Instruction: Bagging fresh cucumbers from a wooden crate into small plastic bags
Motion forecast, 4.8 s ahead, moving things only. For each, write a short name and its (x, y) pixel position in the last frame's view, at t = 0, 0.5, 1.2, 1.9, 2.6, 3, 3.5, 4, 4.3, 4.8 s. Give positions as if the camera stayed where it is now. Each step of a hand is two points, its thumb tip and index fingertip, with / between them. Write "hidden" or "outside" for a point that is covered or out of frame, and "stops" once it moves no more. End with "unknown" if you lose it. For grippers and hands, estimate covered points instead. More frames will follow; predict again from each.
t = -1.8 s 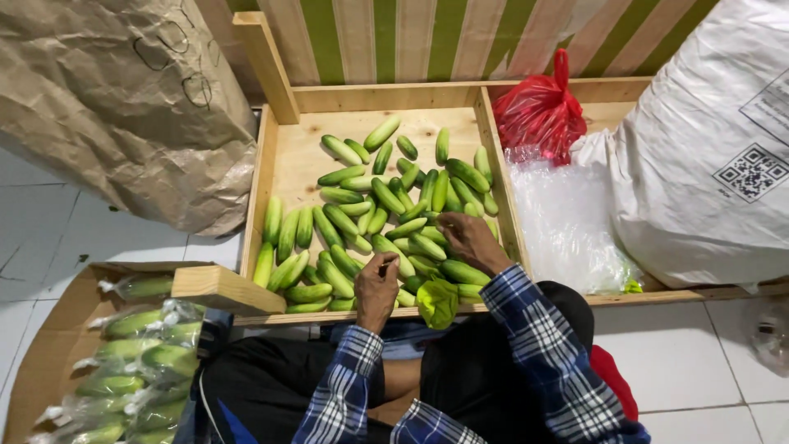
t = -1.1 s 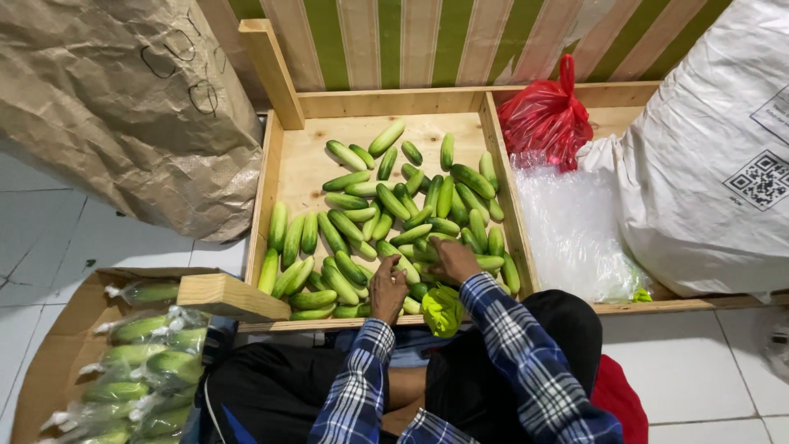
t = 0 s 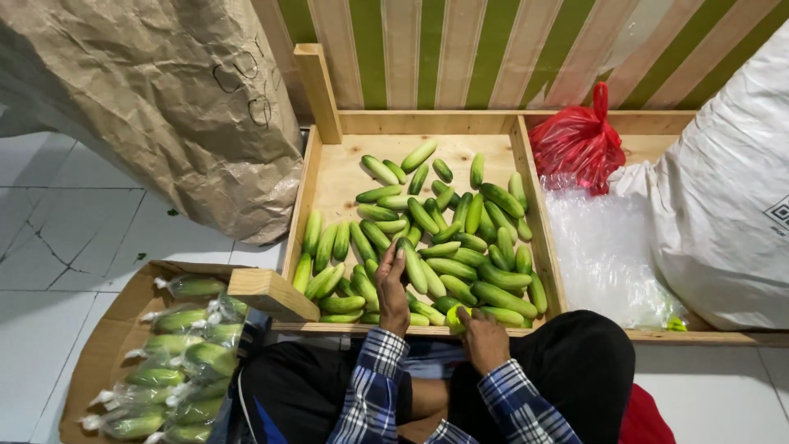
green cucumber: (404, 268) (411, 283) (420, 284) (422, 293) (422, 305) (423, 288) (422, 292) (424, 287) (428, 305) (432, 310)
neon yellow-green cloth: (457, 318) (456, 313) (426, 323) (419, 329) (455, 277) (427, 318) (423, 326) (434, 323) (458, 266) (456, 274)
left hand: (402, 251)/(401, 237) (399, 265)/(412, 247) (407, 275)/(416, 254) (412, 280)/(431, 264) (412, 275)/(428, 259) (411, 278)/(423, 260) (407, 278)/(423, 260) (416, 278)/(421, 257) (422, 277)/(427, 261) (424, 282)/(428, 266)
right hand: (461, 334)/(458, 309) (463, 329)/(468, 301) (439, 336)/(428, 311) (435, 342)/(418, 325) (469, 282)/(461, 255) (446, 330)/(430, 308) (441, 342)/(424, 321) (443, 341)/(427, 322) (464, 285)/(461, 255) (462, 285)/(460, 257)

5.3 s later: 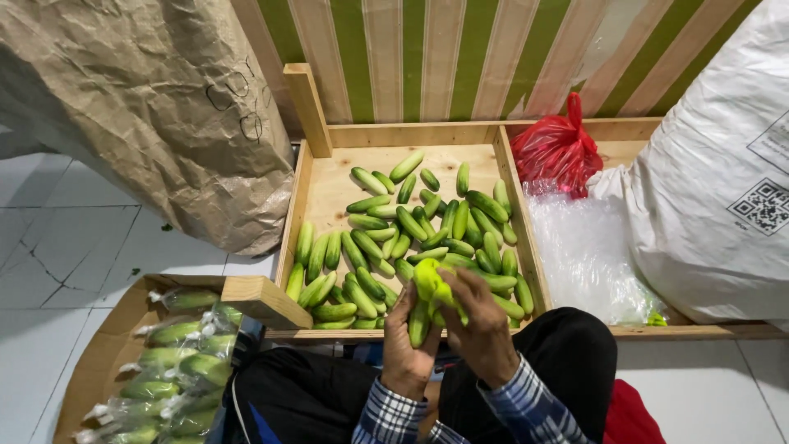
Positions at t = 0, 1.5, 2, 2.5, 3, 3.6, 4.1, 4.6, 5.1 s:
green cucumber: (420, 317) (392, 308) (397, 302) (397, 301) (417, 297) (412, 281) (411, 282) (459, 260) (446, 254)
neon yellow-green cloth: (434, 285) (461, 318) stops
small clear plastic bag: hidden hidden hidden (581, 260) (559, 217) (430, 247) (415, 254) (400, 272) (408, 265)
left hand: (411, 286)/(421, 275) (381, 287)/(396, 276) (387, 281)/(402, 270) (388, 282)/(403, 272) (411, 276)/(426, 268) (402, 262)/(412, 251) (399, 269)/(393, 249) (398, 273)/(371, 247) (399, 259)/(407, 262)
right hand: (443, 300)/(443, 271) (455, 306)/(473, 282) (568, 257)/(572, 249) (584, 273)/(580, 272) (566, 239)/(554, 219) (447, 271)/(425, 259) (408, 284)/(403, 278) (451, 259)/(449, 244) (427, 268)/(414, 251)

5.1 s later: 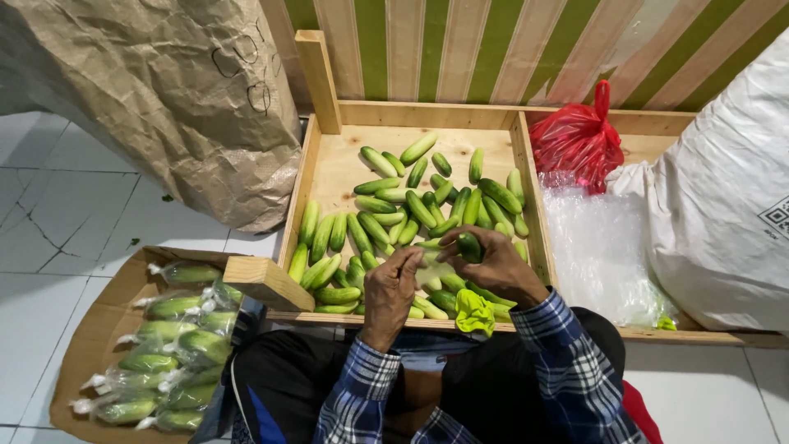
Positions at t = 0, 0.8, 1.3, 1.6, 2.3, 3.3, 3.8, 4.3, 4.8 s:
green cucumber: (470, 248) (461, 259) (480, 251) (478, 252) (446, 262) (442, 288) (440, 276) (459, 283) (447, 294)
small clear plastic bag: (428, 258) (428, 252) (426, 252) (434, 268) (436, 266) (438, 276) (445, 263) (457, 274) (448, 285)
left hand: (419, 251)/(427, 254) (428, 255)/(426, 259) (424, 265)/(411, 257) (417, 254)/(414, 251) (420, 252)/(423, 251) (410, 260)/(410, 249) (427, 253)/(425, 254) (433, 262)/(425, 260) (449, 260)/(446, 259)
right hand: (448, 262)/(435, 243) (429, 276)/(429, 260) (450, 257)/(452, 244) (458, 251)/(458, 234) (439, 272)/(441, 252) (455, 263)/(457, 262) (465, 264)/(477, 211) (458, 258)/(454, 247) (449, 265)/(450, 252)

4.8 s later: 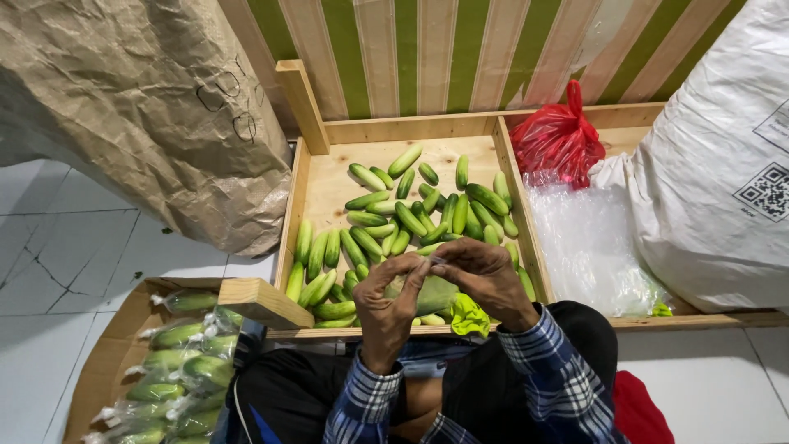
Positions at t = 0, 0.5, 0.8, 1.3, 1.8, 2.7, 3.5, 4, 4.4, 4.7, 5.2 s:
green cucumber: (430, 296) (418, 291) (417, 294) (421, 300) (427, 308) hidden (438, 314) (429, 313) (421, 313) (432, 310) (437, 308)
small clear plastic bag: (430, 287) (419, 281) (414, 274) (415, 274) (425, 292) (432, 253) (436, 294) (423, 252) (423, 295) (433, 295) (437, 295)
left hand: (429, 264)/(426, 263) (419, 257)/(412, 253) (413, 252)/(409, 251) (415, 256)/(416, 247) (436, 278)/(420, 240) (428, 258)/(434, 251) (434, 252)/(423, 239) (420, 241)/(423, 240) (428, 251)/(430, 249) (436, 256)/(432, 249) (432, 260)/(432, 243)
right hand: (431, 269)/(430, 256) (424, 266)/(430, 253) (420, 274)/(423, 266) (420, 283)/(420, 255) (438, 269)/(440, 260) (434, 279)/(441, 248) (434, 246)/(441, 239) (428, 262)/(426, 237) (436, 260)/(439, 242) (443, 254)/(448, 246) (442, 259)/(440, 246)

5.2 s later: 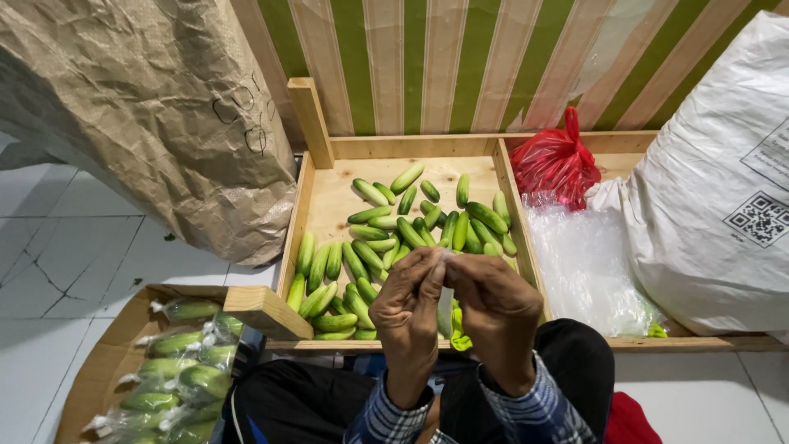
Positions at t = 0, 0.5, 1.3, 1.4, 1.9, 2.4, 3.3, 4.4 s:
green cucumber: (444, 317) (441, 318) (436, 318) (428, 318) (428, 328) (419, 347) hidden hidden
small clear plastic bag: (444, 305) (444, 314) (435, 308) (427, 306) (427, 323) (421, 333) (428, 289) (427, 303)
left hand: (440, 271)/(440, 255) (444, 276)/(441, 265) (429, 277)/(429, 260) (429, 276)/(427, 261) (425, 277)/(426, 272) (431, 284)/(424, 274) (414, 278)/(433, 263) (418, 300)/(423, 287)
right hand: (449, 270)/(448, 258) (453, 267)/(458, 265) (435, 276)/(430, 260) (433, 276)/(432, 263) (434, 274)/(429, 263) (438, 286)/(430, 281) (444, 297)/(441, 292) (433, 294)/(428, 294)

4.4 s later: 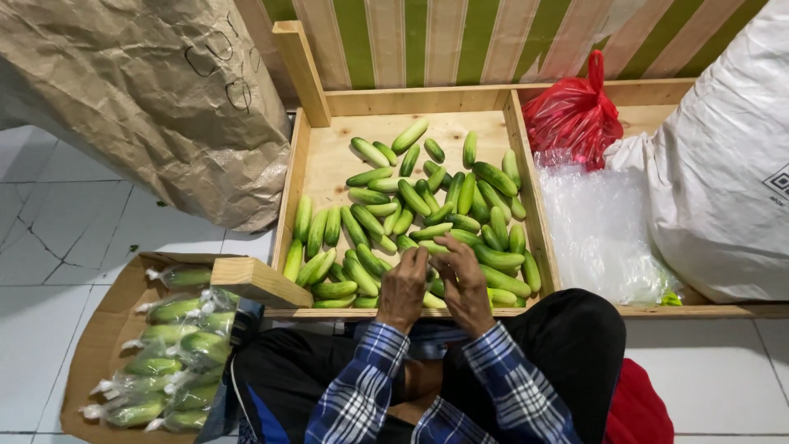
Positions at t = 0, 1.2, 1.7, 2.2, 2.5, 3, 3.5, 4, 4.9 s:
small clear plastic bag: (430, 269) (426, 278) (422, 276) (426, 276) (426, 271) (418, 268) (413, 268) (404, 265) (305, 308)
left hand: (420, 265)/(426, 252) (419, 269)/(414, 270) (422, 272)/(421, 267) (418, 269)/(418, 264) (424, 266)/(421, 261) (403, 261)/(408, 262) (396, 261)/(403, 262) (400, 257)/(395, 260) (231, 315)/(234, 304)
right hand: (436, 261)/(430, 260) (423, 263)/(424, 256) (418, 277)/(416, 260) (425, 274)/(423, 274) (427, 262)/(422, 260) (415, 277)/(426, 253) (417, 275)/(423, 245) (408, 273)/(399, 246) (340, 330)/(328, 292)

